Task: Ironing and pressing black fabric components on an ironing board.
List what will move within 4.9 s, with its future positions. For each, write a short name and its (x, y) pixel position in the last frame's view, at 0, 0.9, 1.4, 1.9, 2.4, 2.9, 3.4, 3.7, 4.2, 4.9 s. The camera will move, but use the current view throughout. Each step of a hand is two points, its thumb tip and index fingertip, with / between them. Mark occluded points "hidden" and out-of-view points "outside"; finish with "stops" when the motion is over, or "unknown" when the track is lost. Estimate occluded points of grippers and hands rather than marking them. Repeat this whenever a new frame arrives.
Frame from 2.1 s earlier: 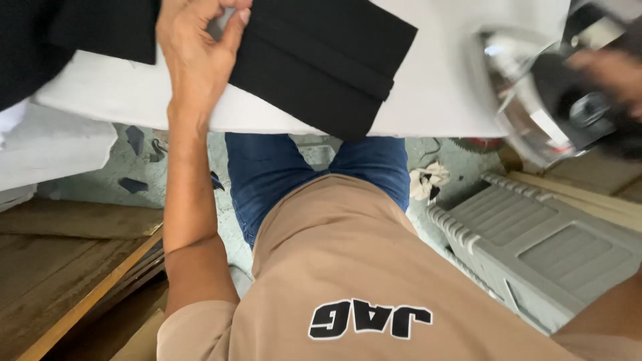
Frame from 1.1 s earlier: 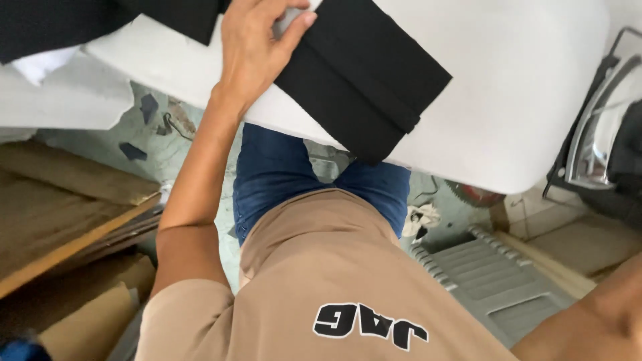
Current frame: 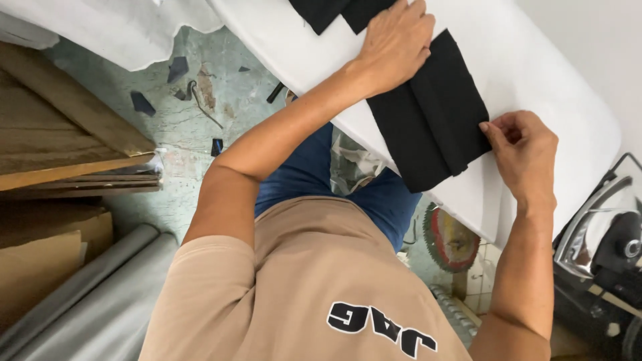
black fabric panel with seam and loose threads: (341, 9) outside (396, 40) (430, 131) (432, 138) (438, 146) (415, 143) (426, 145) (432, 135) (451, 134)
right hand: (486, 125)/(494, 130) outside (455, 54)/(450, 45) (503, 163)/(477, 167) (465, 189)/(448, 180) (459, 155)/(471, 149) (452, 142)/(471, 149) (459, 143)/(482, 154) (467, 138)/(485, 153) (460, 154)/(502, 114)

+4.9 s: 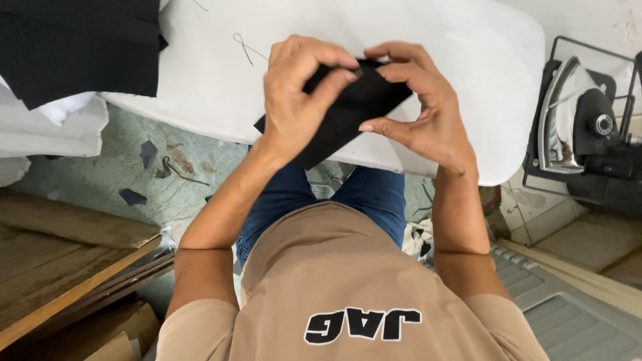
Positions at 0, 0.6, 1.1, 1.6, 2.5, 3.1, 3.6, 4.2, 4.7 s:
black fabric panel with seam and loose threads: (343, 112) (341, 111) (345, 111) (352, 137) (371, 144) (360, 138) (355, 130) (359, 125) (367, 120)
left hand: (351, 69)/(352, 66) (343, 50)/(337, 45) (370, 127)/(355, 52) (361, 122)/(359, 99) (374, 126)/(366, 100) (380, 125)/(372, 93) (378, 123)/(372, 77) (380, 125)/(368, 88) (370, 116)/(368, 79)
right hand: (361, 125)/(372, 75) (363, 154)/(366, 107) (363, 118)/(400, 110) (368, 128)/(390, 106) (376, 122)/(390, 92) (384, 143)/(392, 117) (381, 114)/(396, 102) (376, 142)/(381, 86) (374, 95)/(390, 86)

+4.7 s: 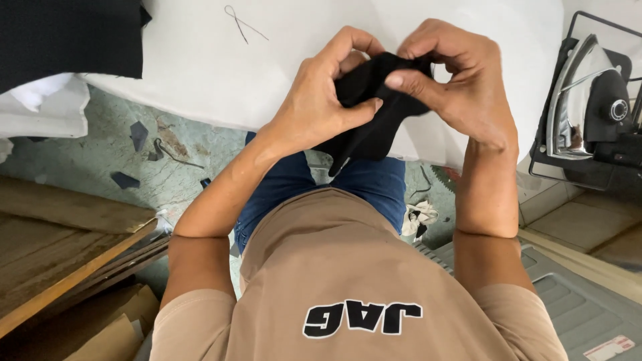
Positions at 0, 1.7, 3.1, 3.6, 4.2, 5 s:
black fabric panel with seam and loose threads: (376, 105) (393, 78) (345, 47) (341, 40) (346, 37) (346, 33)
left hand: (380, 102)/(379, 61) (363, 114)/(355, 99) (364, 44)/(367, 44) (367, 67)/(387, 61) (386, 103)/(388, 68) (375, 80)/(387, 68)
right hand: (385, 78)/(402, 68) (433, 24)/(451, 18) (423, 88)/(396, 71) (429, 93)/(408, 83) (425, 95)/(400, 88) (445, 65)/(407, 69)

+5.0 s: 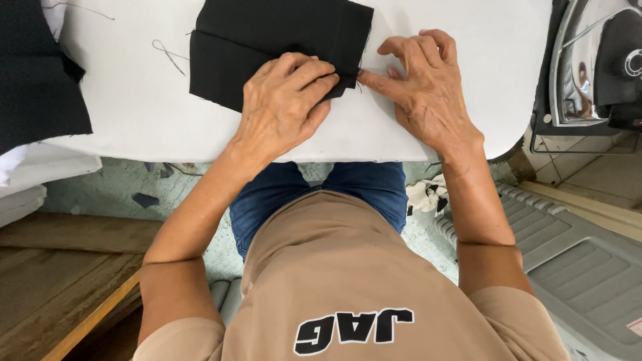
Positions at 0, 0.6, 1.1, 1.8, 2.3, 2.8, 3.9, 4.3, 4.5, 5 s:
black fabric panel with seam and loose threads: (281, 48) (280, 48) (281, 49) (283, 47) (281, 47) (280, 51) (272, 44) (282, 58) (279, 54) (282, 63)
left hand: (325, 91)/(336, 75) (321, 91)/(339, 73) (316, 82)/(339, 72) (313, 88)/(337, 72) (317, 84)/(342, 73) (340, 89)/(342, 76) (344, 110)/(341, 77) (254, 44)/(249, 51) (241, 35)/(191, 33) (228, 53)/(205, 54)
right hand: (399, 60)/(358, 72) (389, 66)/(357, 73) (390, 74)/(350, 85) (397, 72)/(362, 74) (403, 52)/(358, 67) (398, 61)/(361, 60) (336, 119)/(329, 67) (331, 125)/(323, 82) stops

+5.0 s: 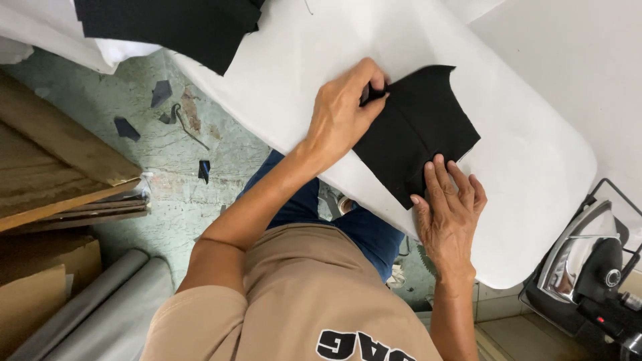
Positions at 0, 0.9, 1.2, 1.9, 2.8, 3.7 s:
black fabric panel with seam and loose threads: (416, 132) (416, 146) (412, 139) (411, 136) (404, 134) (403, 132)
left hand: (379, 97)/(375, 91) (383, 112)/(372, 54) (375, 93)/(357, 38) (389, 110)/(408, 113) (382, 133)/(438, 165) (382, 133)/(437, 164)
right hand: (417, 193)/(427, 165) (416, 194)/(426, 167) (418, 193)/(427, 167) (421, 193)/(432, 164) (432, 201)/(439, 178) (428, 203)/(427, 189)

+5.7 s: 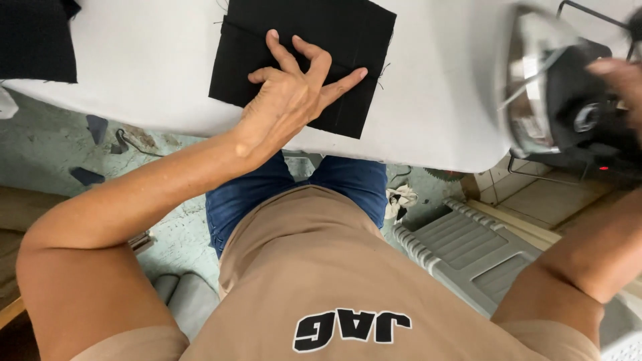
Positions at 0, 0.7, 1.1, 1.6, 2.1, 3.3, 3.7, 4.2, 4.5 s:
chrome and black clothes iron: hidden (461, 114) (457, 110) (450, 107) (418, 88) (387, 58) (389, 56) (389, 59) (391, 61)
black fabric panel with seam and loose threads: (303, 58) (304, 58) (304, 56) (304, 57) (300, 51) (283, 36) (294, 54) (286, 65) (285, 66)
left hand: (294, 72)/(366, 70) (295, 71)/(366, 68) (289, 70)/(359, 61) (285, 69)/(349, 52) (283, 69)/(293, 36) (255, 20)/outside (251, 21)/(229, 16) (261, 30)/(223, 1) (259, 29)/outside

